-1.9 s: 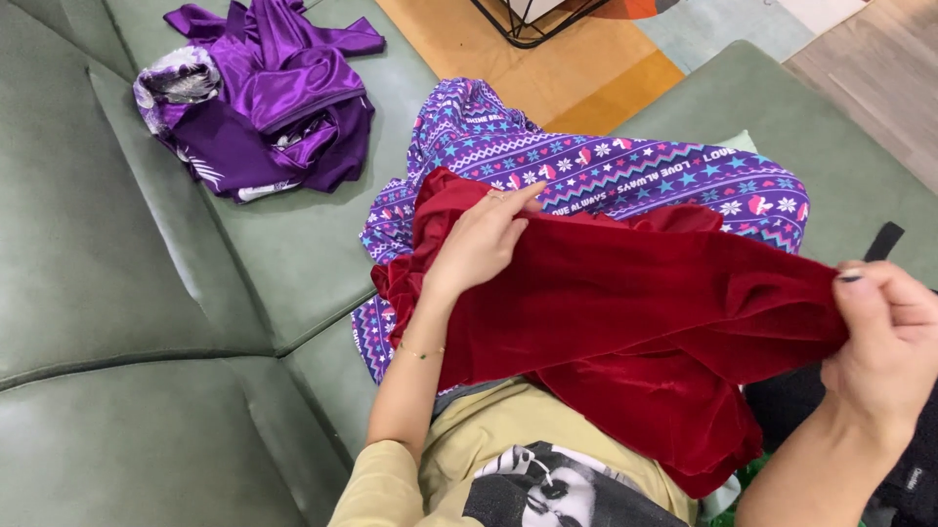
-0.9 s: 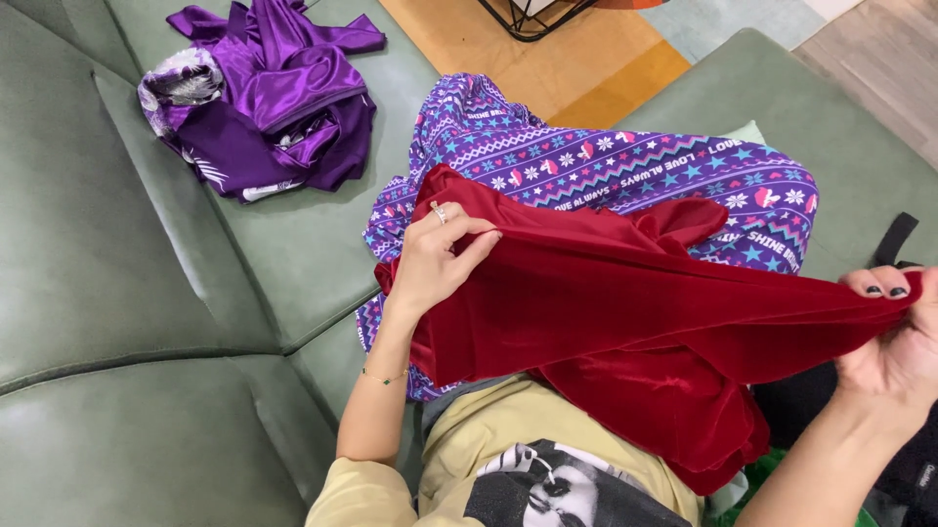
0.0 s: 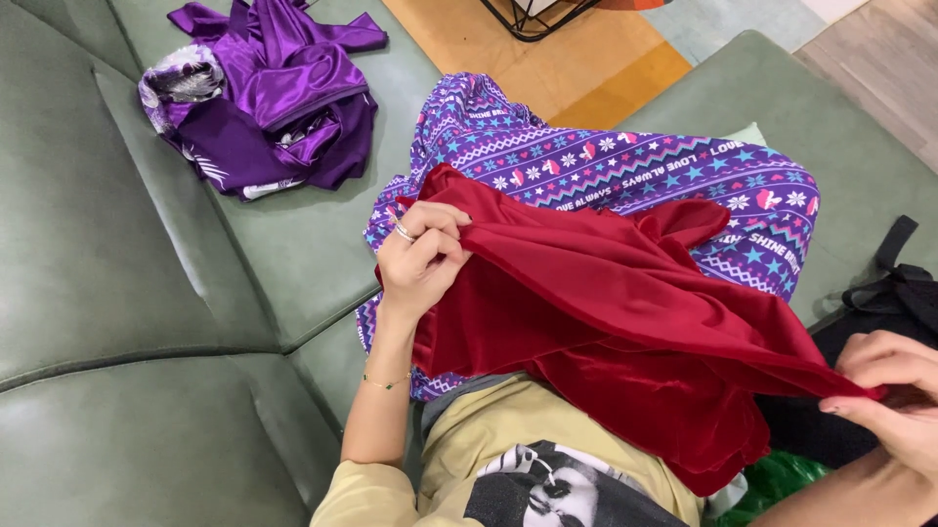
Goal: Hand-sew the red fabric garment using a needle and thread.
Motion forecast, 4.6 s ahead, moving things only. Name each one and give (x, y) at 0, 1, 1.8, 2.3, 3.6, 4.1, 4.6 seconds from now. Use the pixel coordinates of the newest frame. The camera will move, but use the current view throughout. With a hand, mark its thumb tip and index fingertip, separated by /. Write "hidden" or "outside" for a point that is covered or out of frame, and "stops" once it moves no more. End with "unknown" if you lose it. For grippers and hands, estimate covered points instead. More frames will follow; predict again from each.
red velvet garment: (601, 307) (595, 309) (576, 278) (558, 270) (593, 296) (598, 302) (594, 304)
left hand: (462, 231)/(452, 260) (508, 233)/(522, 189) (683, 285)/(731, 264) (693, 328)/(695, 320) (546, 288)/(540, 292) (483, 242)/(472, 259) (459, 230)/(454, 245)
right hand: (821, 407)/(840, 388) (702, 343)/(696, 327) (754, 363)/(740, 359) (847, 386)/(849, 385) (648, 297)/(641, 303) (825, 293)/(820, 295) (911, 313)/(907, 318)

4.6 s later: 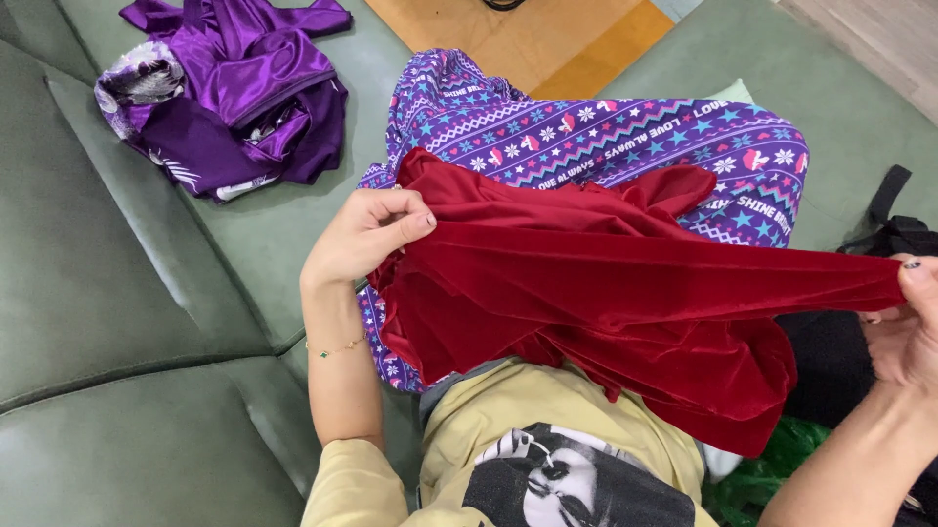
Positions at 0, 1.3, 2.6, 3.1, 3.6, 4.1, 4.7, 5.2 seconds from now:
red velvet garment: (579, 285) (574, 285) (567, 276) (562, 273) (558, 271) (552, 234) (543, 262) (538, 266)
left hand: (432, 220)/(429, 236) (395, 208)/(385, 221) (341, 191)/(361, 193) (411, 272)/(402, 264) (450, 255)/(445, 233) (471, 270)/(459, 243) (458, 295)/(417, 255) (445, 302)/(405, 262)

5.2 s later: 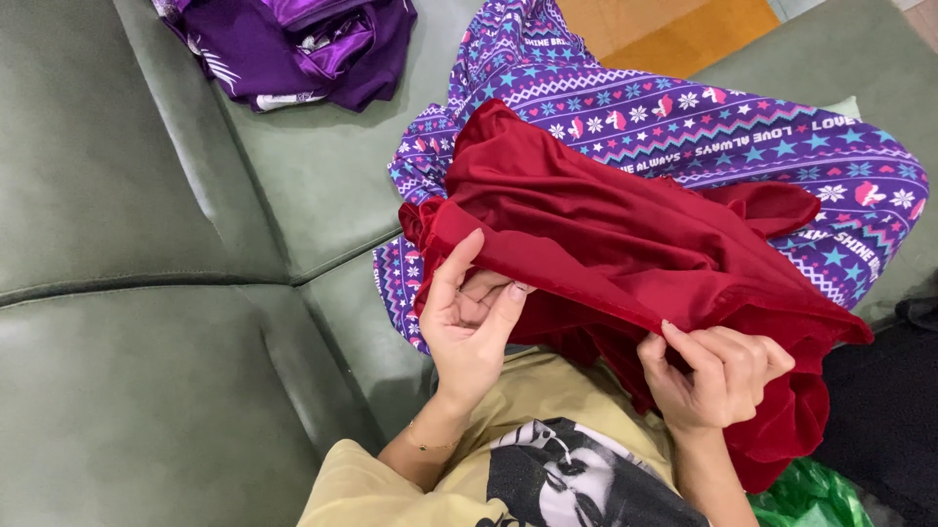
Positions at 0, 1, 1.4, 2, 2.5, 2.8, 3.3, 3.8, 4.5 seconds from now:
red velvet garment: (623, 271) (629, 270) (633, 272) (668, 298) (687, 301) (710, 305) (690, 311) (680, 317) (631, 333)
left hand: (518, 292)/(480, 238) (492, 271)/(455, 227) (477, 262)/(443, 228) (509, 266)/(460, 220) (579, 268)/(537, 207) (633, 274)/(599, 201) (659, 312)/(640, 232) (640, 300)/(618, 221) (600, 283)/(565, 201)
right hand: (673, 318)/(666, 327) (682, 344)/(680, 356) (655, 339)/(695, 326) (911, 311)/(911, 294) (845, 288)/(862, 279) (804, 245)/(827, 227) (742, 182)/(771, 147) (777, 170)/(814, 127) (767, 272)/(771, 238)

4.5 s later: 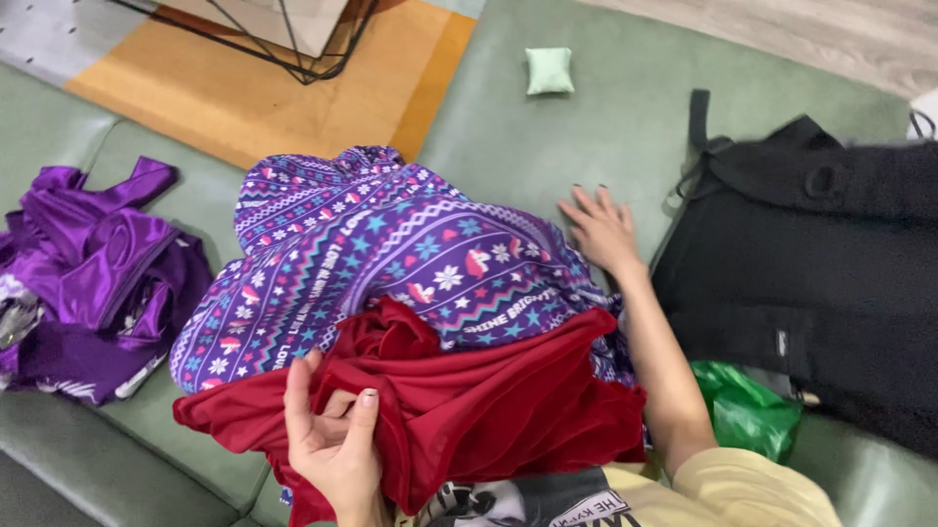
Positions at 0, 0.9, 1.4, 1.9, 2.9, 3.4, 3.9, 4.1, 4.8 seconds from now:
red velvet garment: (432, 403) (416, 395) (358, 394) (356, 389) (364, 386) stops
orange-handled thread snips: hidden (632, 288) (540, 403) (523, 304) (495, 320) (537, 283) (468, 393) (445, 405) (492, 317)
left hand: (370, 394)/(295, 363) (426, 435)/(380, 364) (417, 454)/(372, 387) (440, 430)/(394, 370) (453, 438)/(477, 412) (452, 459)/(419, 384) (449, 469)/(413, 380) (452, 469)/(420, 379) (460, 466)/(455, 401)
right hand: (575, 229)/(559, 203) (629, 303)/(641, 254) (543, 389)/(513, 357) (504, 299)/(510, 271) (378, 381)/(373, 378) (545, 293)/(546, 265) (466, 393)/(468, 359) (447, 401)/(457, 375) (475, 301)/(469, 309)

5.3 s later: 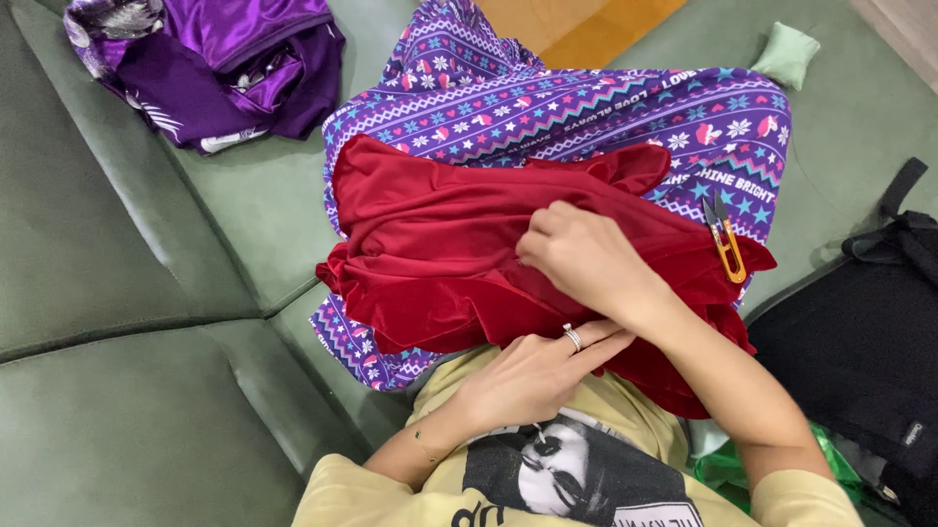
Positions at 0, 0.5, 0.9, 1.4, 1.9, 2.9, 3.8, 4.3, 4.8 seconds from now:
red velvet garment: (513, 252) (520, 248) (532, 255) (540, 250) (542, 251) (542, 250) (542, 252) (557, 256) (538, 254)
sewing needle with thread: hidden hidden hidden hidden (585, 269) (575, 291) (552, 301) hidden hidden
left hand: (565, 376)/(634, 337) (555, 353)/(563, 281) (533, 324)/(494, 249) (535, 324)/(502, 258) (544, 330)/(511, 259) (536, 317)/(542, 306) (539, 294)/(507, 228) (528, 227)/(464, 145) (385, 157)/(288, 119)
right hand: (518, 253)/(532, 252) (553, 215)/(552, 216) (901, 329)/(878, 338) (611, 291)/(600, 304) (563, 296)/(570, 296) (543, 323)/(564, 317) (559, 297)/(560, 300) (496, 323)/(583, 261) (627, 263)/(700, 202)

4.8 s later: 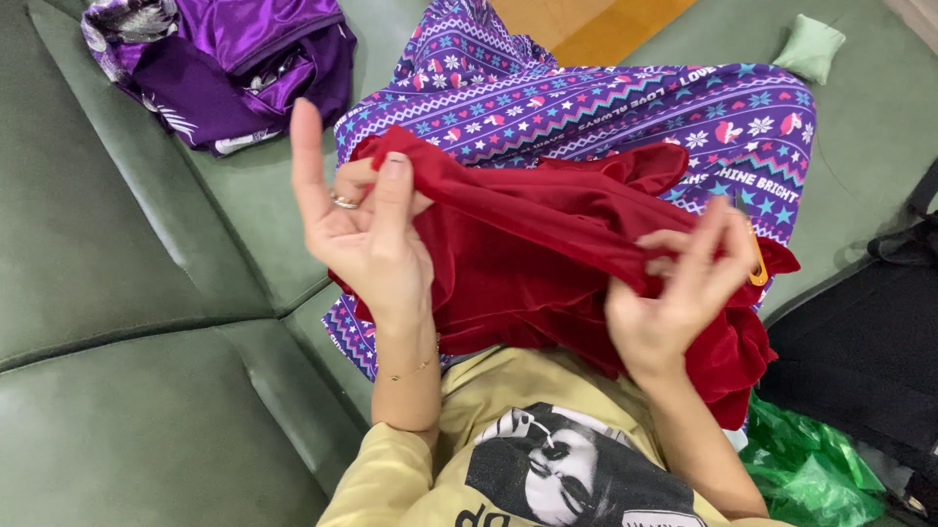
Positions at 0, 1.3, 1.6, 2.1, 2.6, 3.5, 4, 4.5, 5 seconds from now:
orange-handled thread snips: (756, 263) (756, 263) (756, 263) (756, 263) (756, 263) (751, 293) (661, 335) (587, 328) (578, 323)
left hand: (394, 158)/(297, 121) (542, 271)/(552, 242) (521, 272)/(514, 251) (523, 297)/(511, 268) (530, 299)/(520, 270) (536, 314)/(524, 279) (542, 323)/(503, 265) (536, 318)/(506, 265) (537, 316)/(508, 272)
right hand: (641, 265)/(718, 202) (702, 289)/(765, 286) (740, 275)/(742, 261) (791, 194)/(789, 183) (783, 188)/(779, 177) (762, 313)/(784, 298) (677, 362)/(672, 323) (590, 314)/(600, 315) (582, 342)/(603, 301)

